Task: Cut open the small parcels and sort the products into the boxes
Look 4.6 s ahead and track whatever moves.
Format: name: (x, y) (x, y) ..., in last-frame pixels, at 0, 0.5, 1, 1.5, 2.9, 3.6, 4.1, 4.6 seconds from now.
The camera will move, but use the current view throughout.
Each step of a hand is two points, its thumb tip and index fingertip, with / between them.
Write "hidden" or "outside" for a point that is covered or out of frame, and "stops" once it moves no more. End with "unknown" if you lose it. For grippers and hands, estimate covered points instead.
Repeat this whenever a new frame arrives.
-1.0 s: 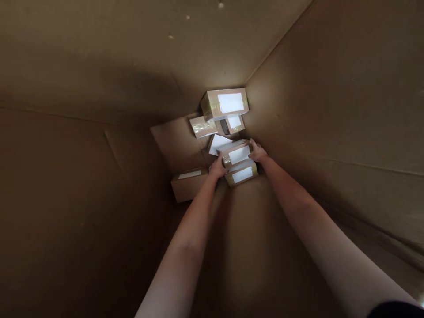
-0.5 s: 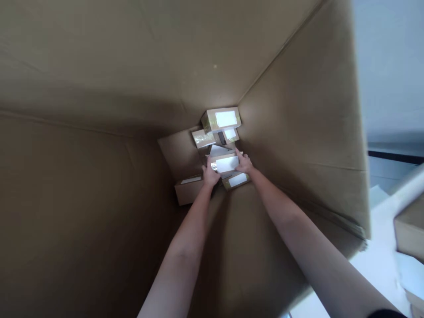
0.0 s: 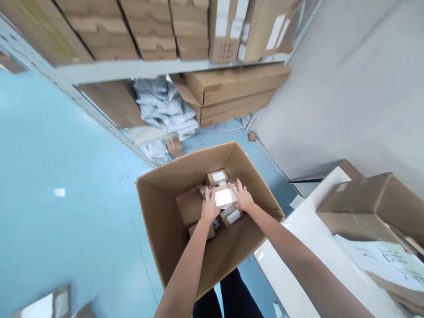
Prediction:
small cardboard parcel with white label: (225, 196) (305, 225) outside outside (366, 316) (365, 315) (367, 317) outside
yellow and black utility knife: hidden outside outside outside (387, 314) (380, 308) (381, 317) hidden
left hand: (219, 209)/(214, 187) (288, 240)/(302, 205) outside/(415, 301) outside/(376, 302) outside/(365, 295) outside/(365, 294) outside/(367, 293) outside/(366, 292)
right hand: (235, 205)/(229, 182) (318, 247)/(326, 214) outside outside outside/(387, 310) outside/(379, 304) outside/(380, 312) unknown

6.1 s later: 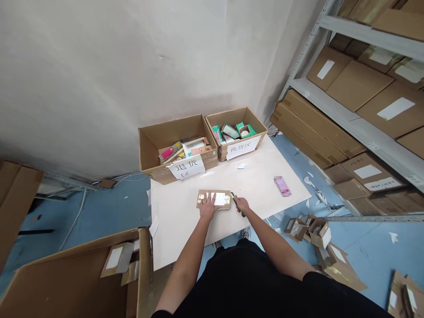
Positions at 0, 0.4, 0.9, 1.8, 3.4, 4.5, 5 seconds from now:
small cardboard parcel with white label: (214, 200) (215, 200) (214, 200) (216, 200) (216, 193) (219, 195) (222, 196)
yellow and black utility knife: (238, 205) (239, 211) (239, 214) (235, 211) (243, 203) (246, 206) (239, 186)
left hand: (221, 205)/(216, 192) (220, 205)/(216, 193) (220, 205)/(215, 194) (214, 197)/(212, 190) (222, 203)/(221, 189) (227, 200)/(221, 191) (217, 202)/(214, 194)
right hand: (234, 195)/(235, 204) (233, 203)/(235, 213) (237, 204)/(237, 214) (229, 207)/(234, 210) (240, 197)/(240, 202) (242, 199)/(244, 206) (231, 188)/(238, 188)

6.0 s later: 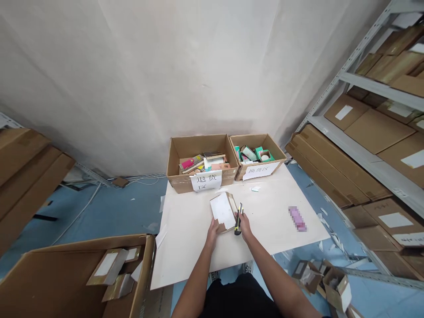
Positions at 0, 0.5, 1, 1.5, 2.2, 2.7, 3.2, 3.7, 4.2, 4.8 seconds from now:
yellow and black utility knife: (238, 221) (236, 220) (220, 201) (226, 218) (245, 210) (248, 222) (249, 224) (253, 230) (244, 202) (246, 216)
left hand: (220, 223)/(214, 215) (219, 220)/(216, 202) (220, 222)/(217, 203) (219, 221)/(216, 203) (223, 224)/(218, 212) (222, 219)/(222, 209) (222, 220)/(222, 210) (222, 220)/(222, 210) (219, 217)/(217, 214) (224, 222)/(228, 209)
right hand: (237, 211)/(236, 215) (233, 211)/(233, 217) (215, 200)/(220, 200) (226, 225)/(227, 222) (235, 213)/(244, 212) (244, 212)/(246, 221) (243, 217)/(245, 225) (246, 221)/(248, 230) (235, 205)/(242, 206) (236, 220)/(244, 220)

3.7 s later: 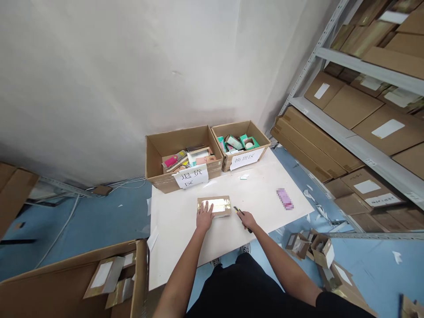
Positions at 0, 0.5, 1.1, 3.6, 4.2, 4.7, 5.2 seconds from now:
small cardboard parcel with white label: (214, 207) (215, 206) (219, 206) (222, 212) (223, 216) (225, 217) (222, 214)
yellow and black utility knife: (243, 219) (233, 194) (236, 206) (249, 209) stops
left hand: (213, 214)/(213, 204) (210, 212)/(208, 209) (215, 215)/(219, 202) (218, 213)/(212, 208) (213, 212)/(213, 218) (210, 214)/(208, 205) (221, 228)/(221, 229)
right hand: (237, 211)/(240, 219) (225, 197)/(232, 197) (227, 211)/(235, 210) (227, 207)/(235, 199) (222, 211)/(234, 199) (237, 210)/(241, 201) (231, 209)/(229, 195)

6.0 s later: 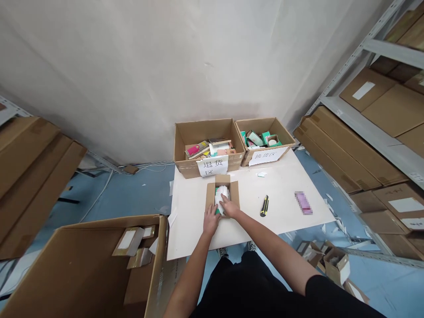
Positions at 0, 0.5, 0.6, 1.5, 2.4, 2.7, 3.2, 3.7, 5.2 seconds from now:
small cardboard parcel with white label: (223, 198) (223, 199) (224, 198) (222, 198) (202, 199) stops
green product carton: (219, 210) (219, 210) (219, 210) (215, 196) (235, 199) (236, 198) (241, 194) (239, 195) (248, 200)
white cylindrical jar: hidden hidden hidden hidden hidden hidden (238, 193) (238, 192) (278, 171)
white packing wrap: (223, 196) (208, 195) (198, 211) (198, 211) (198, 211) (200, 197) (204, 199) stops
left hand: (220, 218)/(222, 217) (221, 220)/(222, 216) (221, 219)/(222, 216) (226, 218)/(225, 208) (202, 219)/(203, 214) (212, 209)/(214, 200) (239, 201)/(238, 187) (236, 201)/(235, 190) (291, 167)/(260, 140)
right hand: (224, 213)/(218, 201) (229, 197)/(225, 185) (231, 190)/(228, 183) (221, 195)/(220, 188) (235, 198)/(236, 188) (241, 196)/(239, 186) (243, 195)/(241, 191) (235, 195)/(240, 188) (281, 188)/(278, 152)

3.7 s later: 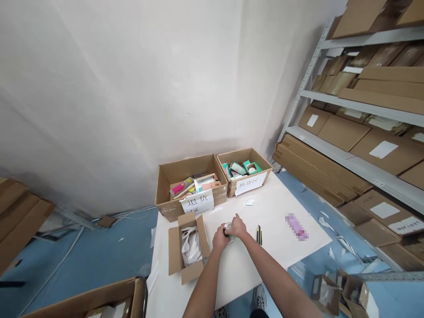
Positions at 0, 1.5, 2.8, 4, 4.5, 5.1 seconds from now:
green product carton: (227, 231) (237, 235) (237, 235) (233, 226) (241, 184) (238, 154)
white cylindrical jar: (229, 227) (254, 199) (226, 213) (230, 223) (238, 181) hidden
left hand: (228, 239)/(226, 225) (263, 194)/(233, 173) (229, 202)/(218, 194) (235, 232)/(226, 227) (239, 188)/(232, 182) (233, 149)/(223, 141)
right hand: (225, 231)/(230, 222) (259, 217)/(252, 181) (234, 228)/(230, 205) (235, 233)/(231, 224) (241, 187)/(238, 179) (238, 149)/(241, 139)

